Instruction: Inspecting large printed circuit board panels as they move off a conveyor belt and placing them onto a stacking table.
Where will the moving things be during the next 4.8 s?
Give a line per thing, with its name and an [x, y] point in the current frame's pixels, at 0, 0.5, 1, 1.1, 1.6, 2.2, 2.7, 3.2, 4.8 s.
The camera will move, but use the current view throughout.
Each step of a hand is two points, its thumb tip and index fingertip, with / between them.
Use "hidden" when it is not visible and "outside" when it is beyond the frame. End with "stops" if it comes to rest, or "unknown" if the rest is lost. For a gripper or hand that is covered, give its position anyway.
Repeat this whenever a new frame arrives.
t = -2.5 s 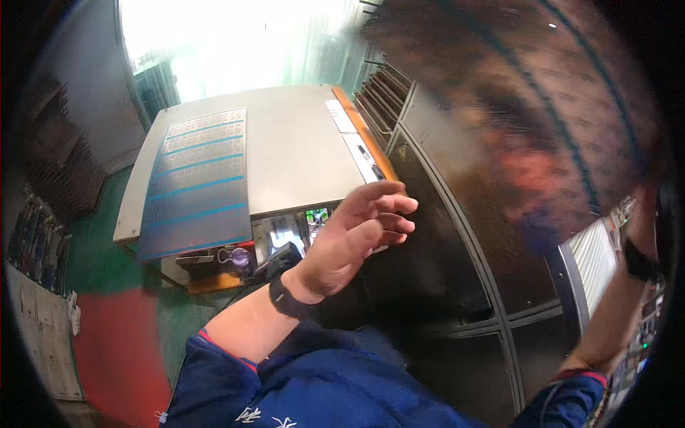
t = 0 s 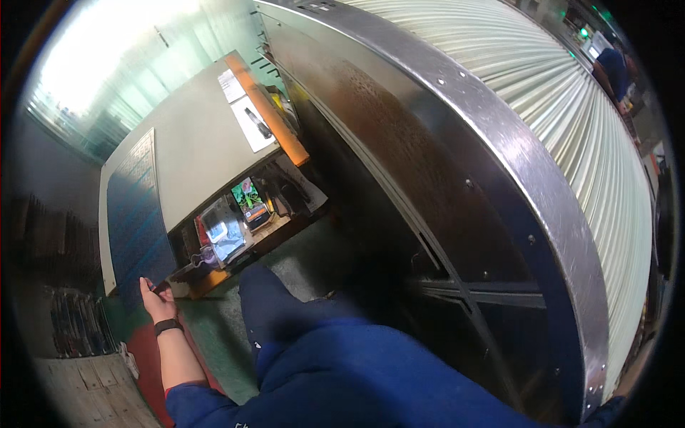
large circuit board panel with blue stripes: hidden hidden outside [107, 116] [140, 216] stops
left hand: [143, 278]/[149, 279] [136, 263]/[144, 257] [123, 300]/[133, 288] [120, 307]/[126, 298] [118, 312]/[126, 291] [126, 292]/[126, 288] [123, 290]/[123, 286] [198, 304]/[206, 301] [258, 300]/[259, 297]

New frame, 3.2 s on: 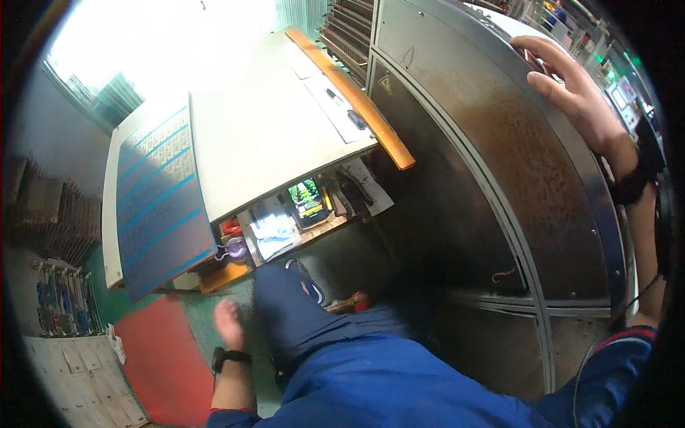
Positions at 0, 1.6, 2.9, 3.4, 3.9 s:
left hand: [219, 303]/[228, 300] [293, 304]/[293, 300] [304, 297]/[303, 298] [329, 270]/[329, 263] [340, 303]/[337, 295]
right hand: [534, 80]/[518, 47] [533, 112]/[523, 76] [507, 139]/[506, 126] [499, 140]/[494, 127] [476, 128]/[469, 114]

